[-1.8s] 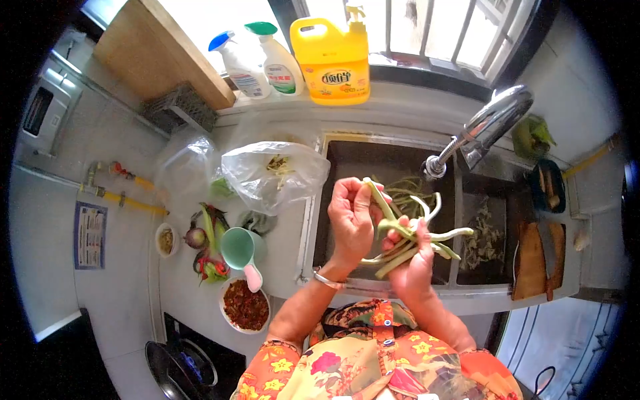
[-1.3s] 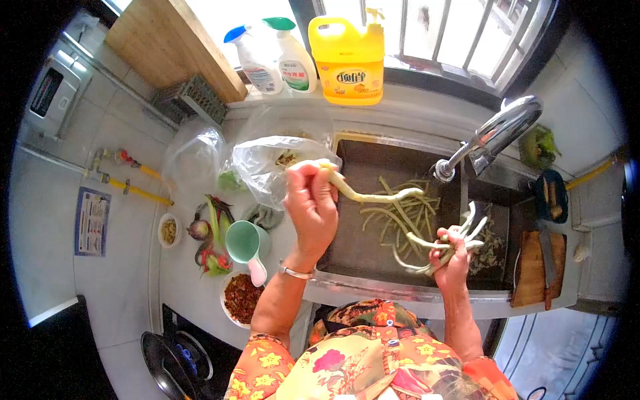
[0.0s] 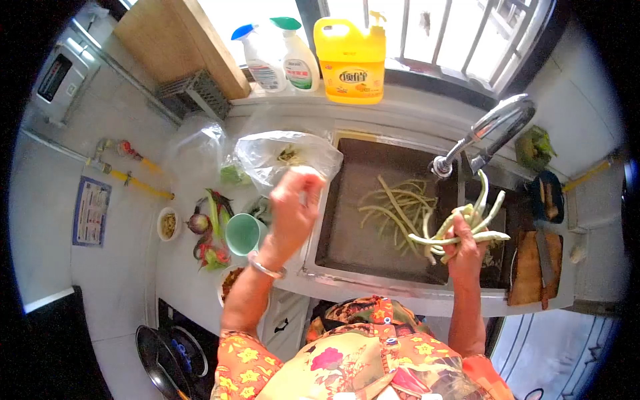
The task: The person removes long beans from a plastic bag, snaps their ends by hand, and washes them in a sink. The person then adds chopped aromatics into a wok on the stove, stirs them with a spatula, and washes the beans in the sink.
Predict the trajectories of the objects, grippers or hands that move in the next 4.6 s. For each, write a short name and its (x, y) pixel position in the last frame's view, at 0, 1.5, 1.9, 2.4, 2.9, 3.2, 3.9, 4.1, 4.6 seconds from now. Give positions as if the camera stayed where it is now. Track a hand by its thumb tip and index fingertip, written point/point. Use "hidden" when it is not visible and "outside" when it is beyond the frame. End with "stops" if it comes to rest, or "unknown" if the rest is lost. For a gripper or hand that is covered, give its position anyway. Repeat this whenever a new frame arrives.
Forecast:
bunch of long green beans: (464, 228) (452, 231) (458, 232) (453, 222) (399, 209) (395, 205) (390, 203) (384, 215) (390, 219)
left hand: (321, 181)/(316, 182) (414, 255)/(418, 265) (406, 244)/(399, 248) (373, 198)/(380, 204) (377, 204)/(366, 202) (391, 208)/(379, 209) (379, 204)/(379, 199) (370, 211)/(367, 209) (371, 220)/(362, 213)
right hand: (460, 215)/(460, 216) (485, 216)/(480, 219) (491, 216)/(481, 218) (440, 228)/(440, 224) (411, 214)/(433, 206) (388, 229)/(400, 215) (415, 206)/(422, 200) (404, 204)/(408, 202) (418, 223)/(428, 213)

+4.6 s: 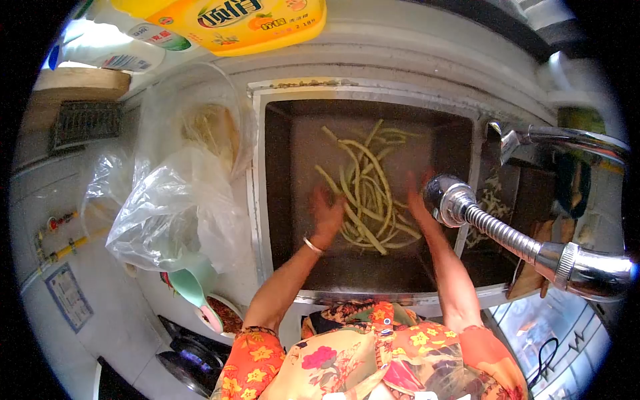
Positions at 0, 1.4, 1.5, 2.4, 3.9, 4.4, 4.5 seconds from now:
bunch of long green beans: (368, 192) (370, 195) (371, 199) (350, 207) (344, 221) (338, 200) (338, 198)
left hand: (341, 198)/(329, 185) (336, 187)/(348, 184) (336, 188)/(348, 188) (346, 216)/(352, 205) (354, 239)/(348, 218) (337, 198)/(323, 184) (337, 192)/(325, 181)
right hand: (408, 194)/(421, 179) (388, 172)/(396, 164) (392, 175)/(396, 172) (371, 215)/(369, 199) (369, 219)/(371, 197) (368, 156)/(388, 129) (371, 153)/(388, 123)

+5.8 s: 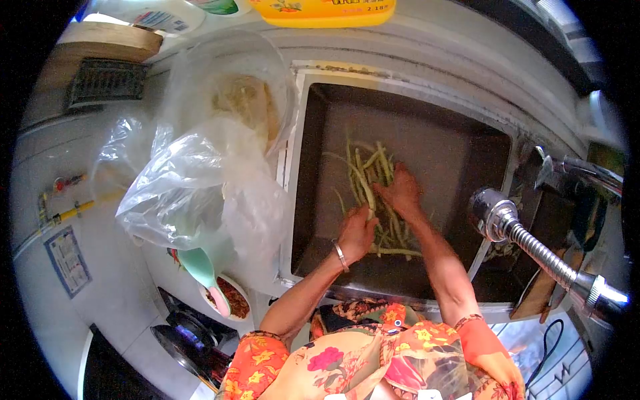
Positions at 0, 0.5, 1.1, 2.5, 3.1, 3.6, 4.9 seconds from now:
bunch of long green beans: (376, 195) (382, 194) (384, 190) (384, 190) (385, 186) (395, 185) (388, 187)
left hand: (372, 219)/(370, 203) (381, 214)/(375, 194) (347, 190)/(319, 175) (359, 176)/(354, 175) (363, 210)/(358, 197) (375, 183)/(376, 176) (386, 181)/(389, 178)
right hand: (375, 183)/(396, 170) (398, 180)/(417, 161) (426, 160)/(439, 148) (423, 230)/(423, 224) (408, 197)/(399, 196) (385, 222)/(381, 220) (405, 183)/(407, 181)

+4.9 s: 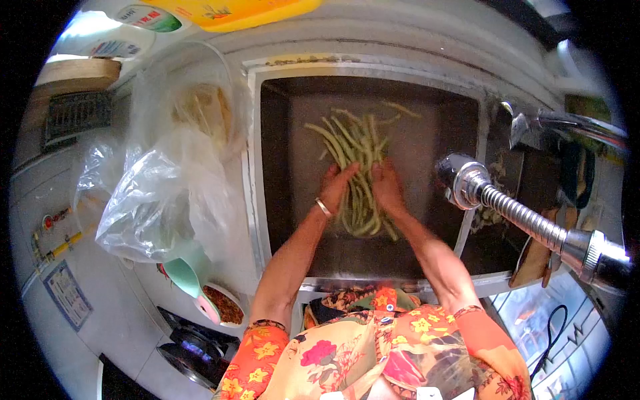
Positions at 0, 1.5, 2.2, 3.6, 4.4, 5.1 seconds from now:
bunch of long green beans: (359, 172) (340, 182) (305, 180) (289, 186) (298, 178) (378, 171)
left hand: (355, 166)/(358, 163) (356, 189)/(354, 168) (322, 206)/(322, 172) (301, 228)/(313, 186) (317, 207)/(311, 175) (392, 176)/(381, 158)
right hand: (376, 165)/(378, 163) (354, 179)/(346, 162) (389, 202)/(386, 177) (356, 161)/(363, 154) (347, 174)/(341, 176) (390, 156)/(389, 154)

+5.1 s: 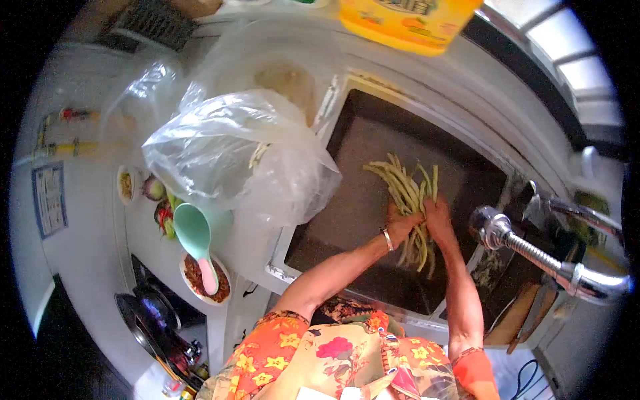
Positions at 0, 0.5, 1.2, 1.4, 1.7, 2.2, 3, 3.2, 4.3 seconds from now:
bunch of long green beans: (411, 205) (406, 206) (408, 210) (412, 209) (407, 212) (411, 201) (399, 218) (397, 208) (396, 212)
pile of pale chopped aromatics: (486, 270) (486, 270) (486, 270) (486, 270) (486, 270) (486, 270) (486, 270) (486, 270) (468, 258)
left hand: (422, 213)/(417, 195) (405, 209)/(396, 189) (391, 218)/(385, 216) (367, 248)/(368, 242) (353, 295)/(364, 284) (382, 243)/(384, 235) (393, 250)/(392, 227) (384, 245)/(385, 226) (484, 242)/(484, 223)
right hand: (427, 197)/(424, 194) (414, 194)/(430, 185) (417, 205)/(429, 190) (418, 201)/(423, 194) (408, 208)/(417, 198) (409, 215)/(418, 203) (409, 264)/(416, 230) (405, 265)/(421, 238) (507, 231)/(518, 234)

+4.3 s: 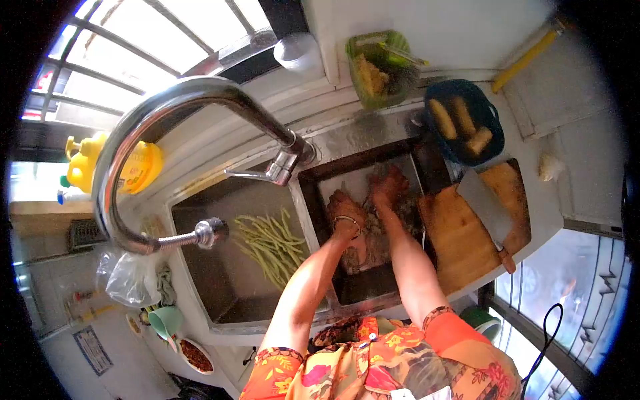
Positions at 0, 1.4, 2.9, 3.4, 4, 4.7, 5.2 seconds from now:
pile of pale chopped aromatics: (370, 228) (371, 255) (373, 265) (369, 264) (361, 241) (283, 288) outside
left hand: (356, 207)/(342, 193) (373, 225)/(368, 202) (373, 251)/(368, 249) (350, 239)/(361, 238) (336, 238)/(353, 234) (265, 284)/(265, 286) outside
right hand: (375, 176)/(393, 165) (393, 215)/(403, 202) (364, 248)/(365, 242) (348, 243)/(346, 243) (325, 251)/(344, 243) (257, 305)/(270, 285) outside

